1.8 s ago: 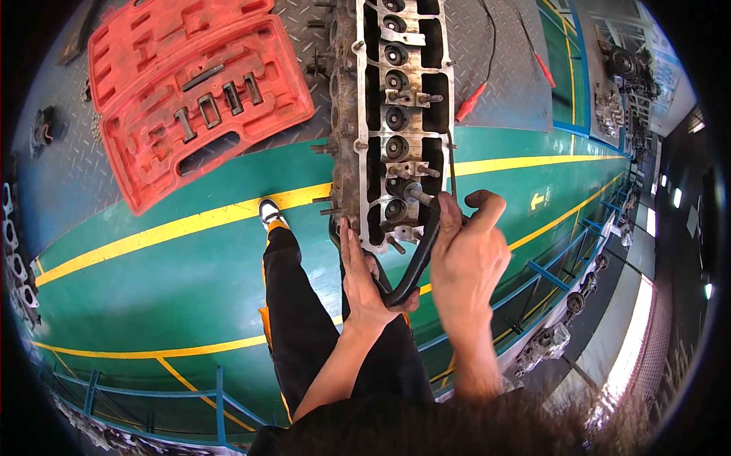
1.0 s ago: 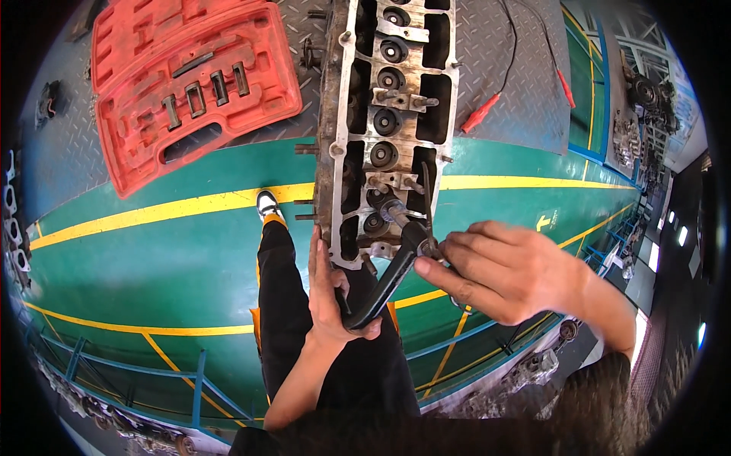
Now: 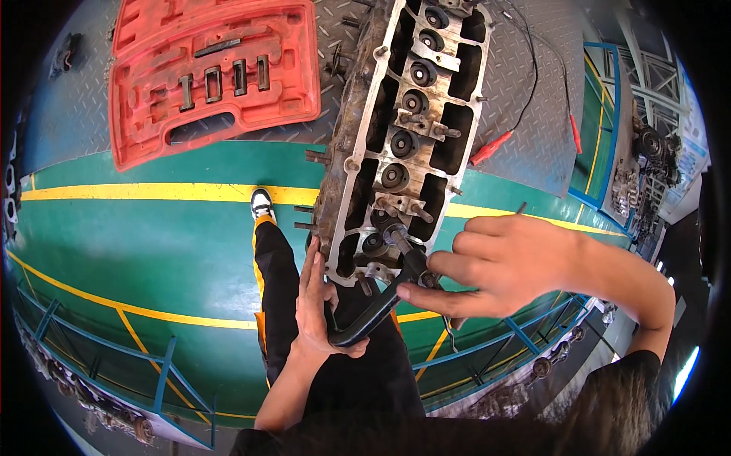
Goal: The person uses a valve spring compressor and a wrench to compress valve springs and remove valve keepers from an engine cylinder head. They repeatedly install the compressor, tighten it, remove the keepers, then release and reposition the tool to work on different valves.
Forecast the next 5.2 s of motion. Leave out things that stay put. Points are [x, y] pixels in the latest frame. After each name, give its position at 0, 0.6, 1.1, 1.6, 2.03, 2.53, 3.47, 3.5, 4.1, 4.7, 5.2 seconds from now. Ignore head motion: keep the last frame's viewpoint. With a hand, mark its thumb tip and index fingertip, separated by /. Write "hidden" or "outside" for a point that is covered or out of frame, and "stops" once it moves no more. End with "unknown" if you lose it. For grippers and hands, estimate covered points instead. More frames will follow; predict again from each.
black C-shaped valve spring compressor: [388, 296] [390, 297] [392, 290] [394, 274] [391, 284] [389, 295] [394, 306] [391, 307] [380, 301] [369, 302] [358, 330]
thin bent metal handle rod: [445, 313] [450, 321] [451, 320] [456, 302] [443, 304] [406, 312] [372, 294] [362, 295] [346, 304] [343, 274] [315, 273]
left hand: [374, 335]/[309, 251] [378, 330]/[312, 251] [375, 325]/[313, 250] [379, 308]/[324, 241] [379, 314]/[326, 244] [378, 329]/[322, 250] [384, 344]/[332, 256] [385, 343]/[333, 256] [380, 331]/[326, 255] [360, 389]/[345, 350] [406, 352]/[402, 328]
right hand: [462, 283]/[410, 289] [469, 282]/[432, 266] [464, 272]/[427, 258] [465, 298]/[437, 245] [455, 286]/[450, 243] [404, 321]/[455, 265] [369, 315]/[433, 265] [366, 317]/[430, 262] [388, 292]/[404, 255] [386, 281]/[405, 248] [362, 283]/[369, 241]

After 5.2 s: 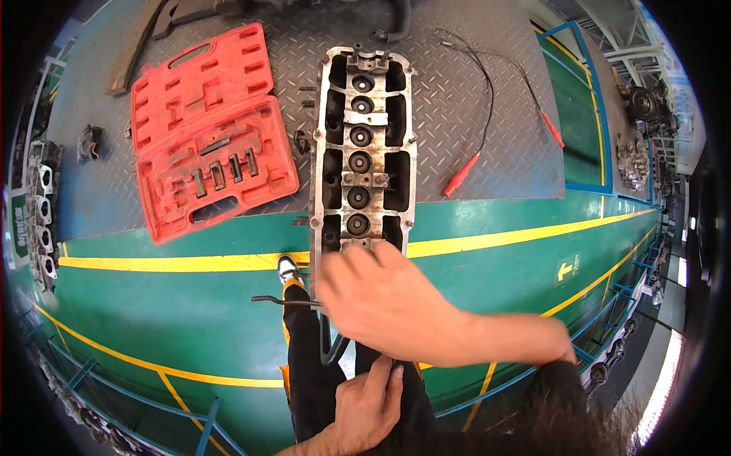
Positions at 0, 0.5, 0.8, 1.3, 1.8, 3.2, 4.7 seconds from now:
black C-shaped valve spring compressor: [338, 345] [344, 336] [354, 334] [372, 333] [368, 330] [377, 332] [356, 300]
thin bent metal handle rod: [299, 302] [321, 297] [345, 286] [338, 289] [343, 284] [404, 266] [418, 295]
left hand: [398, 370]/[391, 349] [409, 373]/[398, 354] [384, 374]/[359, 353] [372, 359]/[344, 349] [366, 357]/[345, 346] [368, 354]/[336, 348] [350, 333]/[331, 334]
right hand: [337, 308]/[337, 275] [397, 326]/[366, 305] [407, 305]/[386, 291] [383, 302]/[374, 296] [390, 303]/[377, 293] [367, 277]/[394, 282] outside/[479, 379]

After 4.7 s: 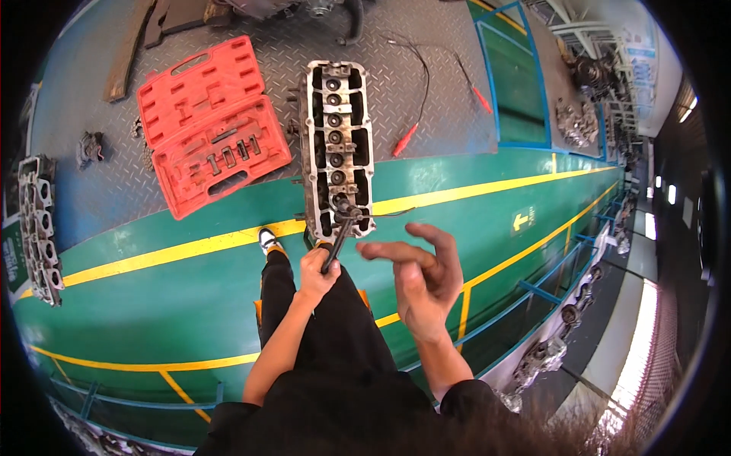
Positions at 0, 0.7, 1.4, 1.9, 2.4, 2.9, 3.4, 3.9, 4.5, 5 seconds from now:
black C-shaped valve spring compressor: [340, 235] [326, 231] [335, 245] [342, 248] [347, 249] [351, 247] [353, 244] [356, 237] [353, 240] [344, 244]
thin bent metal handle rod: [383, 215] [383, 215] [375, 229] [373, 235] [380, 226] [380, 236] [366, 240] [349, 247] [327, 225] [327, 225]
left hand: [340, 259]/[326, 264] [324, 255]/[315, 256] [339, 262]/[326, 269] [345, 266]/[325, 276] [347, 268]/[333, 270] [350, 267]/[336, 273] [356, 268]/[345, 272] [358, 265]/[356, 266] [358, 261]/[352, 267] [327, 252]/[315, 242]
right hand: [407, 263]/[415, 218] [486, 285]/[500, 267] [383, 238]/[384, 210] [375, 239]/[391, 246] [388, 226]/[398, 224] [380, 238]/[386, 242] [361, 242]/[362, 263] [335, 247]/[333, 254] [331, 265]/[323, 259] [369, 217]/[363, 208]

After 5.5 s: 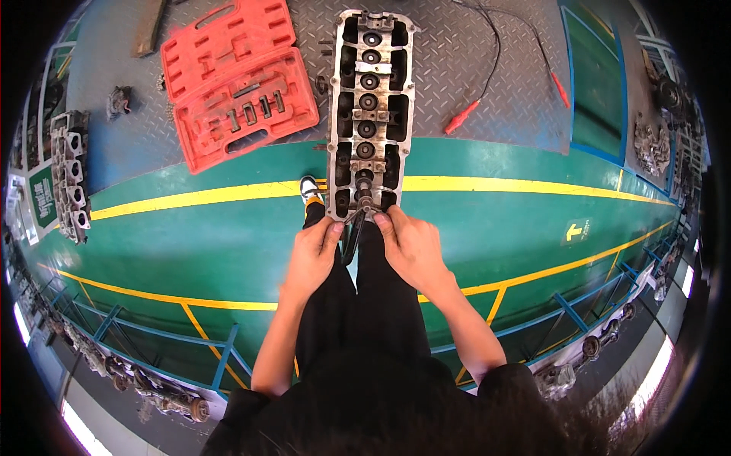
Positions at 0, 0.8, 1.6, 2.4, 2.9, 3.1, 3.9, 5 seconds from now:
black C-shaped valve spring compressor: [358, 226] [358, 226] [358, 226] [358, 226] [358, 226] [374, 220] [379, 207] [380, 194]
thin bent metal handle rod: [346, 221] [339, 211] [316, 205] [303, 212] [320, 193] [329, 195] [334, 149] [401, 171]
left hand: [341, 225]/[334, 233] [328, 219]/[320, 214] [304, 203]/[298, 196] [301, 200]/[306, 199] [305, 184]/[314, 184] [357, 235]/[355, 223] [378, 223]/[366, 237] [377, 214]/[366, 223]
right hand: [380, 218]/[393, 226] [374, 252]/[367, 227] [373, 239]/[336, 226] [385, 231]/[359, 202] [412, 205]/[366, 193] [421, 207]/[379, 181] [410, 214]/[396, 173] [360, 165]/[411, 183]

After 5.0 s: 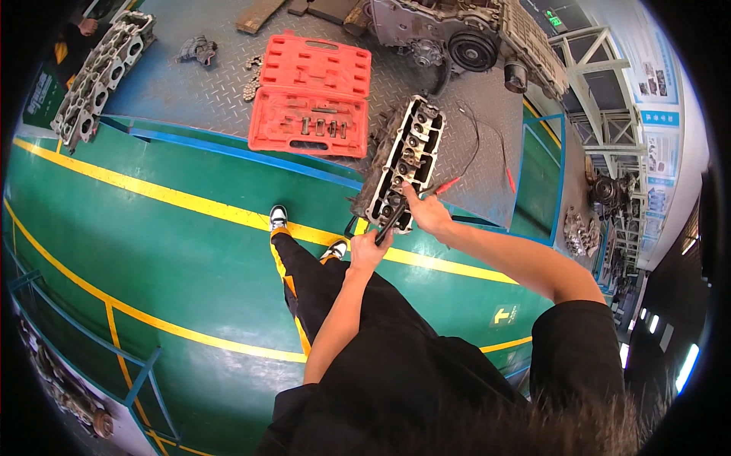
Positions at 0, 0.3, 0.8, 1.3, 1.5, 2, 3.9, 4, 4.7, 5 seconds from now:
black C-shaped valve spring compressor: [394, 218] [396, 219] [395, 224] [381, 225] [381, 223] [367, 247] [376, 244] [374, 251] [362, 249] [377, 245]
thin bent metal handle rod: [432, 192] [419, 230] [398, 225] [398, 182] stops
left hand: [391, 230]/[378, 238] [395, 232]/[380, 240] [395, 246]/[378, 251] [371, 248]/[363, 244] [373, 249]/[351, 230] [373, 262]/[350, 248] [378, 261]/[364, 244] [373, 266]/[359, 245] [360, 277]/[356, 249] [381, 271]/[371, 240]
right hand: [407, 183]/[422, 211] [422, 179]/[403, 214] [403, 224]/[416, 213] [404, 237]/[406, 227] [409, 220]/[418, 213] [408, 211]/[409, 209] stops

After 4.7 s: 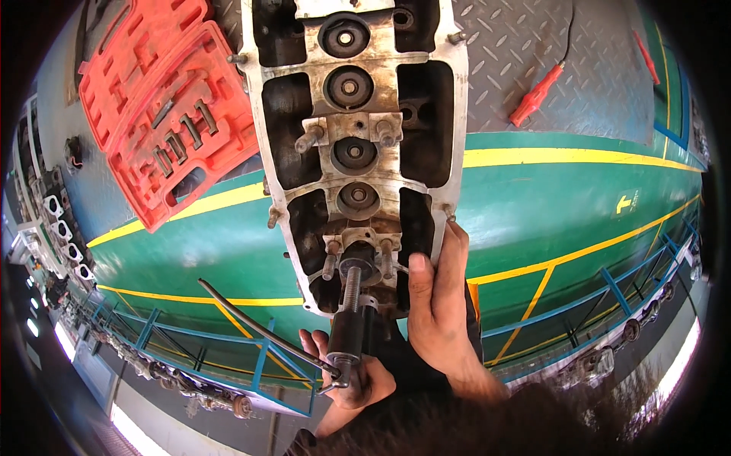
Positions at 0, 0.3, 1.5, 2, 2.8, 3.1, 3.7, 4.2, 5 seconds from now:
black C-shaped valve spring compressor: [346, 333] [360, 340] stops
thin bent metal handle rod: [265, 332] [265, 332] [265, 332] [265, 332] [265, 332] [265, 332] [265, 332] [265, 332] [366, 364]
left hand: [362, 359]/[332, 339] [384, 367]/[348, 330] [315, 343]/[310, 316] [330, 320]/[326, 282] [334, 288]/[327, 260] [353, 297]/[351, 250] [355, 298]/[346, 249] [376, 375]/[342, 364] [360, 391]/[369, 378]
right hand: [420, 257]/[435, 215] [419, 260]/[440, 217] [421, 254]/[438, 211] [423, 258]/[443, 212] [419, 262]/[443, 220] [421, 263]/[438, 222] [423, 264]/[451, 216] [424, 249]/[440, 205] [428, 238]/[435, 200]

